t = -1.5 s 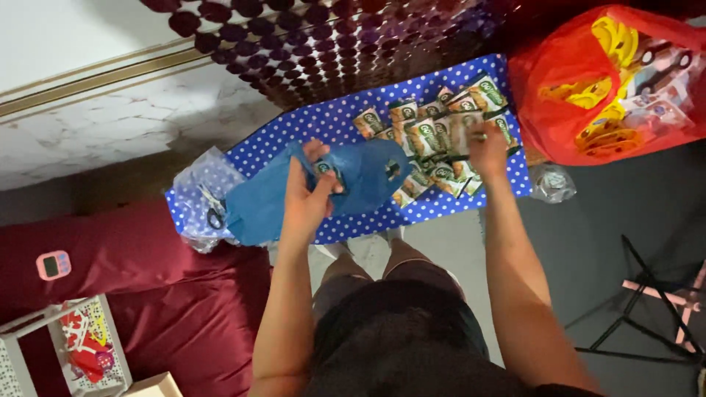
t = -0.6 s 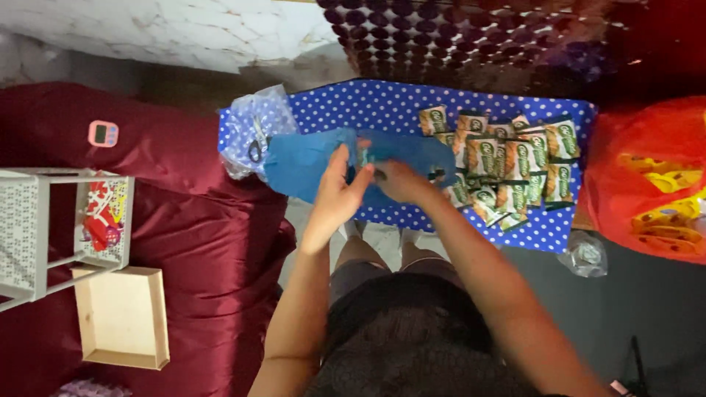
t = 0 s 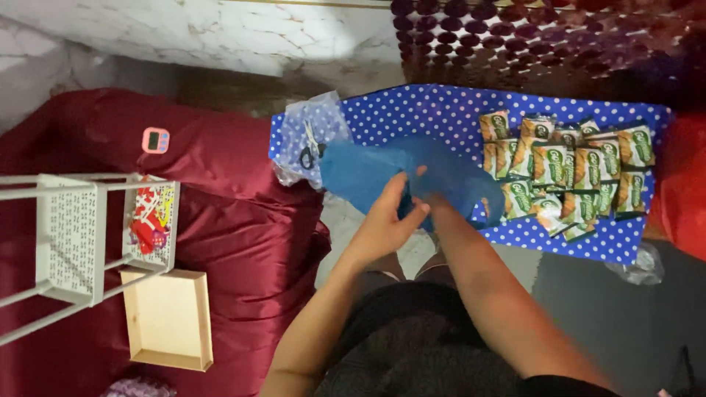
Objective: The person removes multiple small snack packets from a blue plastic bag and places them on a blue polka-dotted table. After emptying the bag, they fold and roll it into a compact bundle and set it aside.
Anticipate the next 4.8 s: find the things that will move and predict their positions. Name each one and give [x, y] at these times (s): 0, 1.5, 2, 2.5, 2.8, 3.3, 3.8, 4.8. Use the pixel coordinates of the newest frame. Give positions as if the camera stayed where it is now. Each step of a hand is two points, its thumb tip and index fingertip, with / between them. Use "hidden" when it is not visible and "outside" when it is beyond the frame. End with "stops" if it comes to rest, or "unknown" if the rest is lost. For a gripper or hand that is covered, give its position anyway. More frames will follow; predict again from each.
blue plastic bag: [397, 176] [441, 173] [434, 167] [425, 164] [454, 147] [456, 149] [406, 203] [320, 321]
green and orange snack packet: hidden [461, 168] [456, 163] [452, 160] [547, 168] [538, 150] hidden hidden
left hand: [427, 206]/[423, 172] [460, 180]/[450, 144] [465, 215]/[468, 166] [427, 164]/[409, 123] [436, 156]/[406, 112] [429, 169]/[398, 128] [488, 248]/[470, 216] [281, 320]/[276, 321]
right hand: [394, 181]/[394, 173] [544, 163]/[540, 156] [419, 174]/[412, 165] [460, 170]/[463, 147] [548, 172]/[567, 158] [520, 179]/[525, 159] [472, 210]/[454, 187] [337, 377]/[291, 336]

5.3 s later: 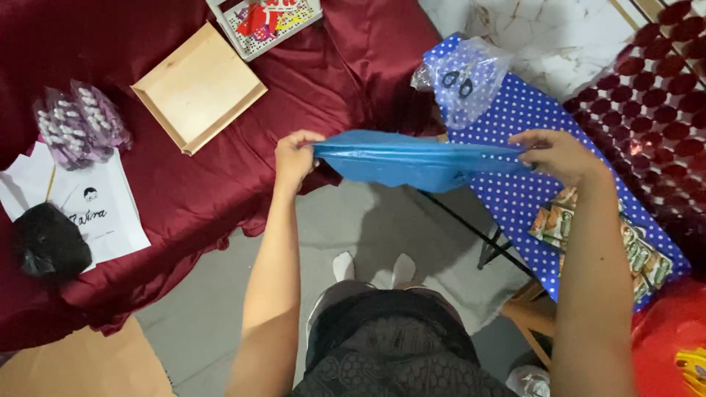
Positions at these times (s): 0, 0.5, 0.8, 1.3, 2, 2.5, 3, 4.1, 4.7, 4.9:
blue plastic bag: [414, 161] [408, 172] [388, 164] [405, 152] [403, 168] [418, 162] [420, 159] [419, 177] [435, 157] [436, 148]
left hand: [308, 147]/[317, 138] [336, 127]/[342, 131] [349, 137]/[350, 135] [363, 140]/[361, 138] [307, 119]/[326, 122] [338, 151]/[341, 135] [309, 139]/[326, 118] [380, 131]/[376, 128] [381, 147]/[362, 156] [385, 160]/[370, 161]
right hand: [527, 159]/[514, 143] [394, 142]/[407, 121] [386, 137]/[391, 115] [401, 109]/[412, 94] [464, 176]/[468, 141] [470, 144]/[475, 123] [511, 170]/[497, 148] [426, 128]/[425, 118] [469, 67]/[481, 78] [475, 66]/[486, 75]

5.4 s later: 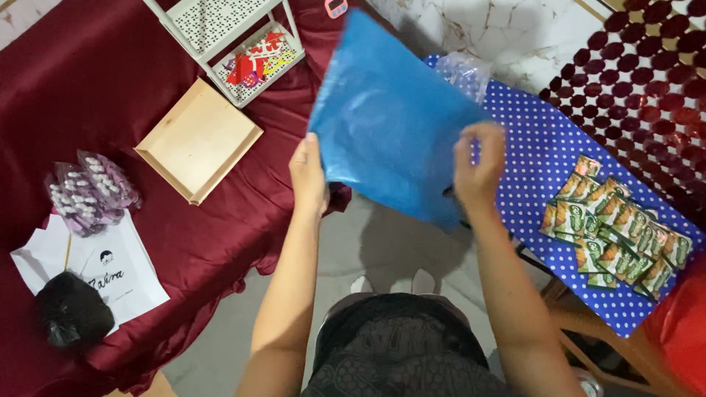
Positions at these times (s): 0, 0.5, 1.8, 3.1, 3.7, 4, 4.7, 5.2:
blue plastic bag: [392, 127] [417, 165] [397, 188] [432, 247] [430, 217] [435, 207] [410, 168] [420, 193]
left hand: [312, 137]/[329, 134] [348, 155]/[359, 161] [346, 153]/[341, 164] [396, 159]/[385, 157] [394, 144]/[373, 154] [382, 140]/[370, 158] [353, 134]/[339, 152] [397, 174]/[376, 162]
right hand: [462, 138]/[466, 133] [376, 181]/[370, 155] [411, 170]/[410, 158] [407, 165]/[401, 193] [416, 189]/[417, 182] [430, 187]/[432, 175] [445, 170]/[444, 139] [419, 130]/[411, 144]

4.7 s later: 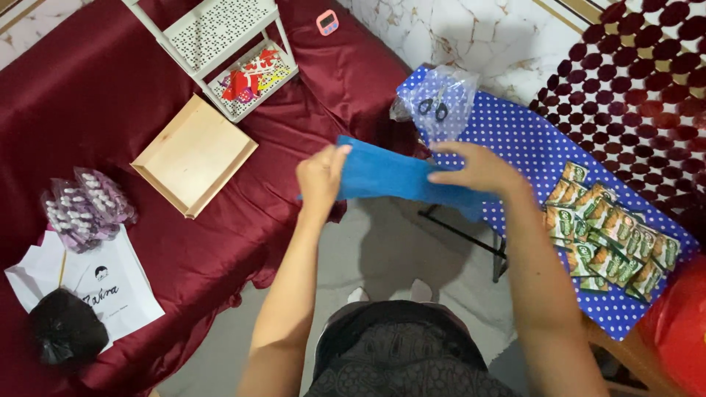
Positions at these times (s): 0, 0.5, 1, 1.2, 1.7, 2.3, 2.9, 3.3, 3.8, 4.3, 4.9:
blue plastic bag: [403, 179] [412, 203] [409, 228] [412, 219] [412, 218] [411, 193] [421, 234] [420, 232] [413, 214] [396, 194] [396, 152]
left hand: [347, 146]/[334, 163] [389, 184]/[369, 173] [398, 179]/[378, 173] [397, 171]/[377, 164] [370, 149]/[351, 157] [355, 147]/[339, 158] [408, 185]/[384, 175] [410, 177]/[384, 175] [388, 146]/[367, 151] [381, 142]/[362, 144] [405, 178]/[371, 143]
right hand: [437, 180]/[435, 151] [410, 142]/[403, 155] [405, 170]/[392, 173] [405, 185]/[396, 178] [418, 216]/[414, 204] [444, 197]/[442, 176] [403, 172]/[393, 181] [422, 173]/[402, 182] [410, 210]/[405, 199] [414, 181]/[405, 172] [415, 144]/[406, 145]

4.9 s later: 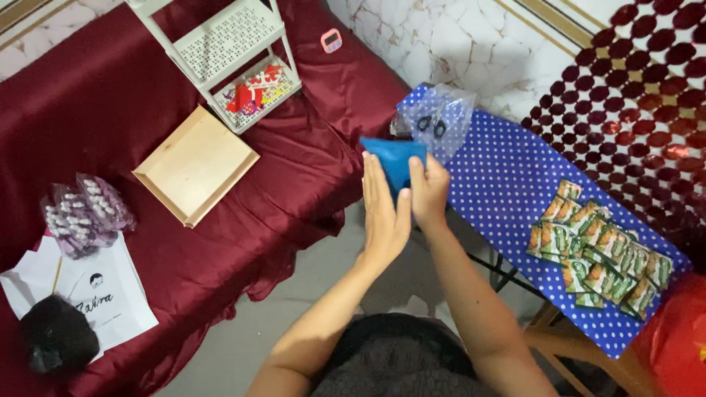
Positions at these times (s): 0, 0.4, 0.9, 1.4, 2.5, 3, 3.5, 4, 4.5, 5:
blue plastic bag: [397, 165] [400, 197] [404, 204] [398, 190] [408, 171] [400, 203] [396, 208] [384, 218] [380, 220] [384, 212]
left hand: [406, 190]/[373, 156] [397, 184]/[388, 156] [393, 162]/[403, 163] [376, 103]/[393, 106] [409, 157]/[405, 131] [418, 165]/[420, 157] [412, 164]/[420, 163] [406, 167]/[416, 166] [402, 166]/[412, 167] [403, 161]/[410, 160]
right hand: [414, 158]/[406, 159] [411, 155]/[401, 151] [406, 156]/[402, 139] [390, 216]/[393, 211] [411, 165]/[412, 153] [435, 138]/[430, 147] [442, 135]/[432, 150] [435, 163]/[420, 152] [432, 176]/[415, 168] [429, 166]/[430, 138]

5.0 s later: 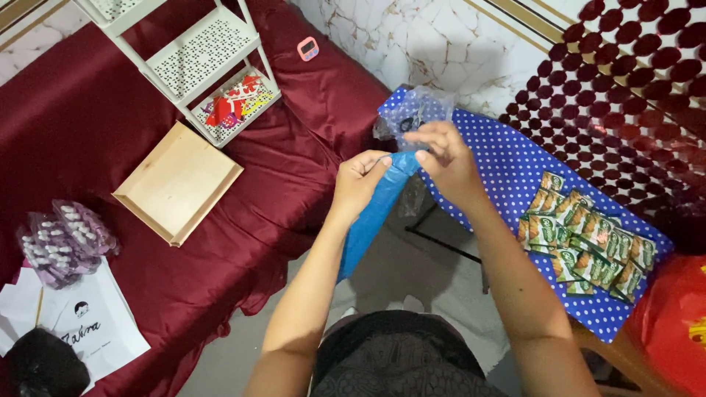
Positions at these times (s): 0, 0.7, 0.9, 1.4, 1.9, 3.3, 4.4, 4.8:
blue plastic bag: [373, 212] [382, 225] [386, 229] [399, 213] [399, 214] [403, 238] [394, 221] [396, 221]
left hand: [389, 160]/[395, 158] [391, 156]/[400, 146] [389, 155]/[397, 141] [389, 158]/[388, 153] [379, 154]/[392, 160] [385, 183]/[402, 167] [388, 175]/[390, 152] [392, 185]/[397, 154]
right hand: [414, 163]/[412, 136] [423, 163]/[405, 149] [426, 163]/[401, 151] [407, 166]/[401, 163] [403, 168]/[396, 154] [412, 170]/[399, 176] [402, 171]/[394, 182] [407, 174]/[395, 164]

